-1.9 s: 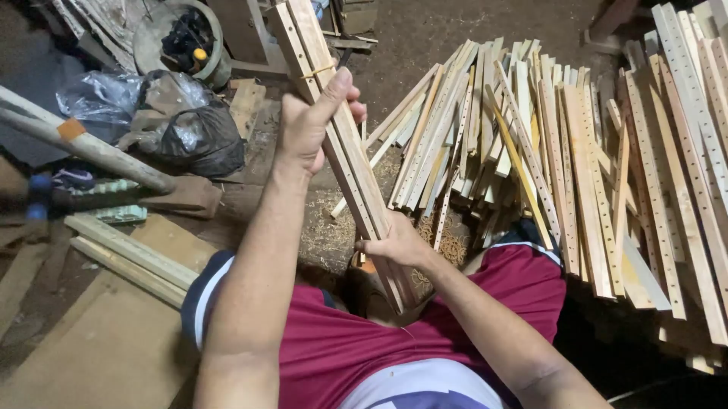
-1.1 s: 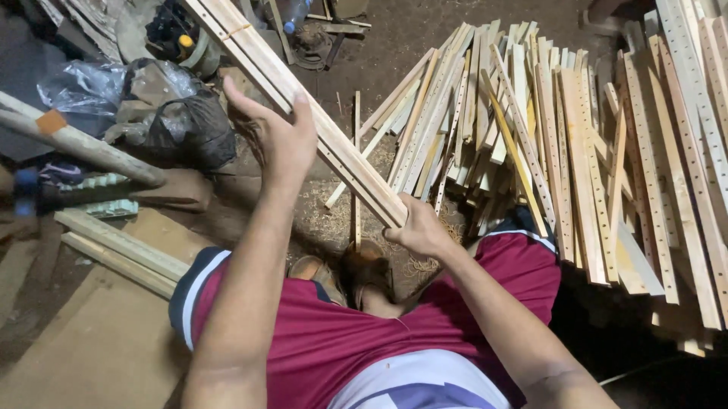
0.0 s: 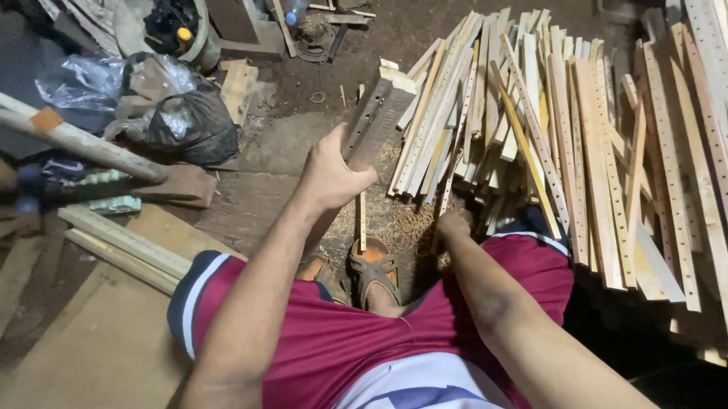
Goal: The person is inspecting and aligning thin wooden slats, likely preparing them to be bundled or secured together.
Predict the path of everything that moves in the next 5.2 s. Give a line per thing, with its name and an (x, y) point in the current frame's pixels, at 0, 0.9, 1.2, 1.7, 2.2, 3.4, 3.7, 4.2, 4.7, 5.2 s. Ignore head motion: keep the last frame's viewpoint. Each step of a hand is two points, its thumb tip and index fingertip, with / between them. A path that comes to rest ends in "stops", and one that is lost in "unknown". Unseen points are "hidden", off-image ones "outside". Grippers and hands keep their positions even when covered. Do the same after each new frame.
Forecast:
bundle of drilled wooden slats: (353, 165) (357, 173) (376, 182) (374, 178) (371, 168) (381, 178) (381, 183) (359, 194) (336, 158) (323, 145)
rubber band: hidden (435, 204) (423, 177) (402, 178) (395, 178) (424, 150) (412, 162) (460, 123) (317, 109) (280, 64)
left hand: (369, 175)/(365, 148) (374, 184)/(374, 158) (392, 191)/(399, 150) (402, 192)/(397, 172) (400, 178)/(392, 159) (412, 190)/(406, 162) (408, 196)/(406, 166) (397, 210)/(397, 187) (350, 142)/(334, 124) (347, 132)/(330, 122)
right hand: (444, 221)/(444, 221) (434, 200)/(434, 203) (427, 168)/(428, 173) (410, 176)/(410, 175) (403, 179)/(398, 173) (436, 138)/(427, 150) (403, 158)/(401, 160) (469, 114)/(444, 109) (350, 263)/(357, 197) (339, 265)/(351, 248)

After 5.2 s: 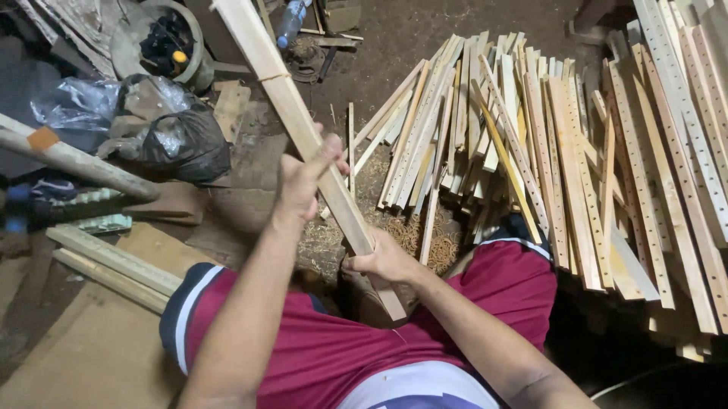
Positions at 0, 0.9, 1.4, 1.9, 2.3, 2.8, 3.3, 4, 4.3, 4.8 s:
bundle of drilled wooden slats: (315, 153) (299, 156) (154, 301) (132, 309) (121, 276) (107, 303) (136, 295) (122, 279) stops
bunch of pale and yellow wooden slats: hidden hidden hidden hidden hidden hidden hidden hidden (409, 129) (421, 119)
rubber band: (273, 77) (332, 252) hidden hidden hidden hidden hidden hidden hidden hidden
left hand: (338, 140)/(322, 132) (335, 174)/(320, 164) (209, 338)/(186, 335) (180, 315)/(156, 323) (188, 282)/(164, 300) (184, 294)/(165, 310) (197, 308)/(161, 312) (283, 196)/(280, 176) (381, 175)/(377, 155) (395, 173)/(388, 163)
right hand: (333, 270)/(344, 253) (377, 230)/(348, 246) (362, 280)/(367, 272) (361, 290)/(368, 285) (268, 289)/(273, 279) (196, 340)/(202, 326) (213, 340)/(219, 311) (381, 221)/(384, 221) (406, 206)/(404, 208) (401, 203)/(407, 208)

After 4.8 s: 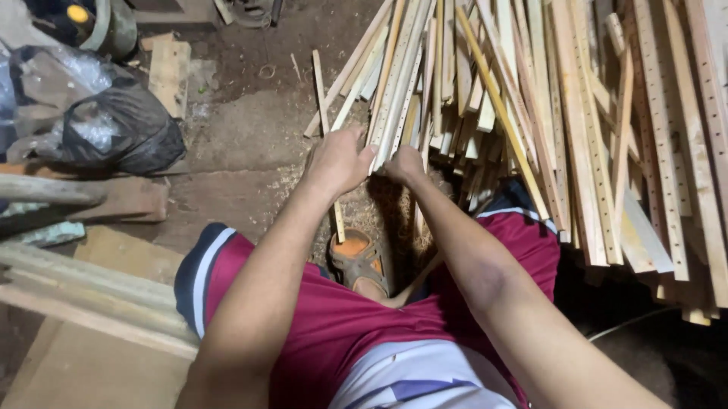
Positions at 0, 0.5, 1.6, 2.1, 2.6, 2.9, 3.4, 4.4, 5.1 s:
bunch of pale and yellow wooden slats: (400, 80) (356, 96) (320, 73) (344, 68) (336, 82) (328, 86) (326, 87) (322, 100) (302, 91)
thin drilled wooden slat: hidden hidden hidden hidden hidden (398, 65) (394, 76) (327, 116) hidden
left hand: (375, 149)/(365, 134) (372, 147)/(353, 141) (349, 124)/(344, 127) (355, 130)/(350, 131) (351, 140)/(345, 141) (342, 134)/(338, 135) (345, 137)/(340, 138) (314, 116)/(330, 127) (327, 102)/(326, 126)
right hand: (385, 167)/(392, 172) (340, 203)/(336, 199) (393, 148)/(396, 150) (400, 147)/(391, 156) (370, 159)/(381, 157) (372, 159)/(379, 153) (376, 152)/(380, 149) (331, 180)/(333, 149) (363, 157)/(372, 158)

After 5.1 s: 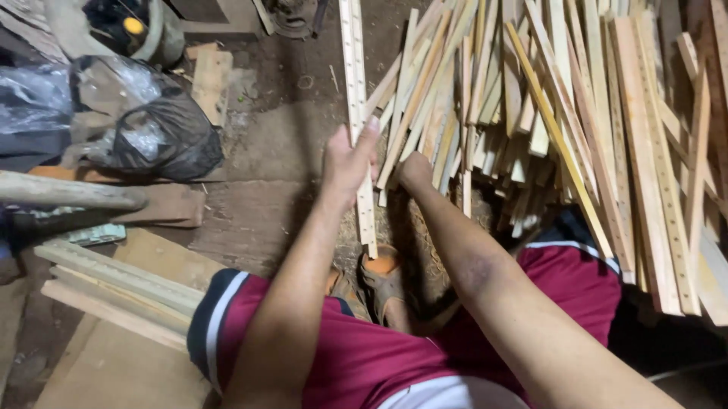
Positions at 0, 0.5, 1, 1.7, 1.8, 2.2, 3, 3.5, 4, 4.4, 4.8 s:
bunch of pale and yellow wooden slats: (357, 114) (357, 91) (328, 118) (308, 122) (312, 125) (302, 115) (298, 139) (311, 132) (323, 122) (320, 137) (307, 160)
yellowish drilled wooden slat: hidden (408, 72) (338, 118) (316, 118) (327, 114) hidden hidden hidden hidden hidden hidden
pale thin wooden slat: hidden hidden hidden hidden hidden hidden (400, 102) (400, 98) (385, 94) (342, 138) hidden
left hand: (371, 119)/(368, 142) (380, 103)/(374, 124) (349, 121)/(341, 129) (331, 118)/(330, 124) (336, 118)/(329, 121) (330, 120)/(326, 123) (321, 127)/(315, 135) (334, 126)/(327, 133) (347, 123)/(335, 132) (353, 137)/(335, 139) (331, 137)/(329, 137)
right hand: (395, 169)/(404, 170) (403, 131)/(391, 129) (347, 210)/(342, 197) (346, 209)/(338, 204) (354, 209)/(359, 178) (353, 216)/(350, 184) (388, 170)/(398, 173) (391, 170)/(397, 171) (392, 149)/(386, 155) (339, 237)/(345, 196) (344, 262)/(339, 235)

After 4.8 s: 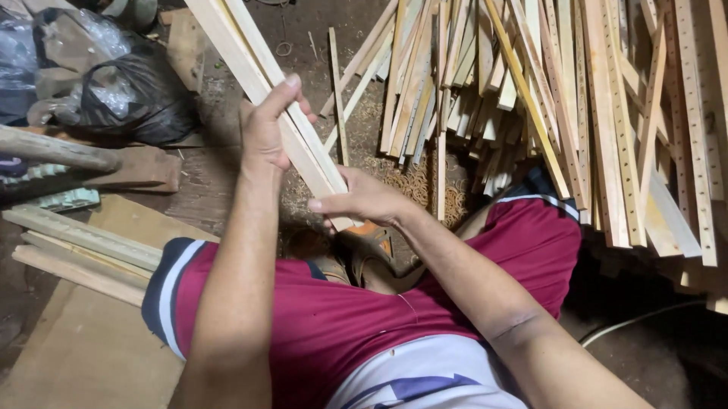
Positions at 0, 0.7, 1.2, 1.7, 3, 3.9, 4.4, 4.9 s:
bunch of pale and yellow wooden slats: (276, 108) (304, 98) (324, 95) (316, 86) (288, 66) (275, 83) (250, 83) (238, 81)
grey wooden slat: hidden (425, 81) (407, 103) (340, 86) (328, 65) hidden hidden hidden
left hand: (299, 84)/(298, 85) (332, 85)/(327, 85) (352, 95)/(343, 100) (350, 94)/(336, 91) (304, 83)/(293, 90) (298, 68)/(296, 65) (245, 31)/(250, 39) (222, 24)/(220, 34)
right hand: (315, 210)/(312, 190) (413, 151)/(418, 156) (365, 158)/(368, 161) (355, 179)/(359, 170) (358, 192)/(360, 167) (338, 225)/(337, 175) (356, 222)/(344, 195) (399, 147)/(358, 176)

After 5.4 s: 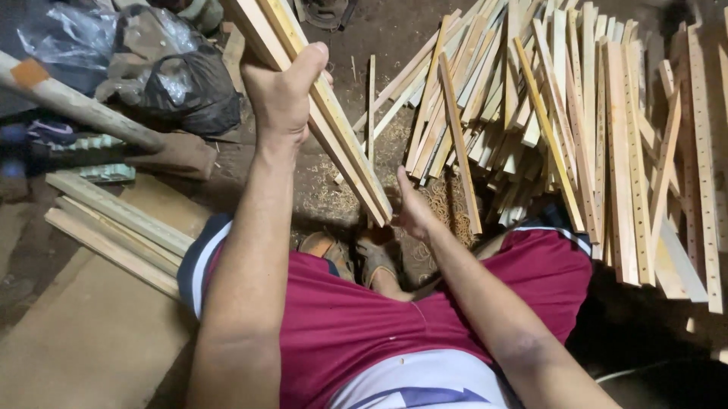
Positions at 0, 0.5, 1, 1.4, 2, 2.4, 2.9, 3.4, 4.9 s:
bunch of pale and yellow wooden slats: (309, 97) (330, 115) (363, 99) (368, 160) (382, 136) (402, 138) (398, 109) (342, 131) (274, 162)
rubber band: hidden hidden (429, 183) (501, 61) (450, 113) (440, 130) (469, 84) (286, 37) hidden
left hand: (321, 55)/(311, 76) (352, 90)/(336, 109) (389, 123)/(377, 110) (397, 178)/(388, 151) (409, 161)/(410, 115) (424, 163)/(421, 135) (400, 146)/(406, 102) (340, 66)/(251, 52) (306, 144)/(297, 140)
right hand: (401, 166)/(379, 190) (433, 218)/(432, 200) (430, 183)/(432, 188) (513, 47)/(510, 57) (459, 107)/(457, 114) (447, 114)/(439, 124) (489, 90)/(478, 91) (380, 216)/(376, 196) (375, 88)/(375, 90)

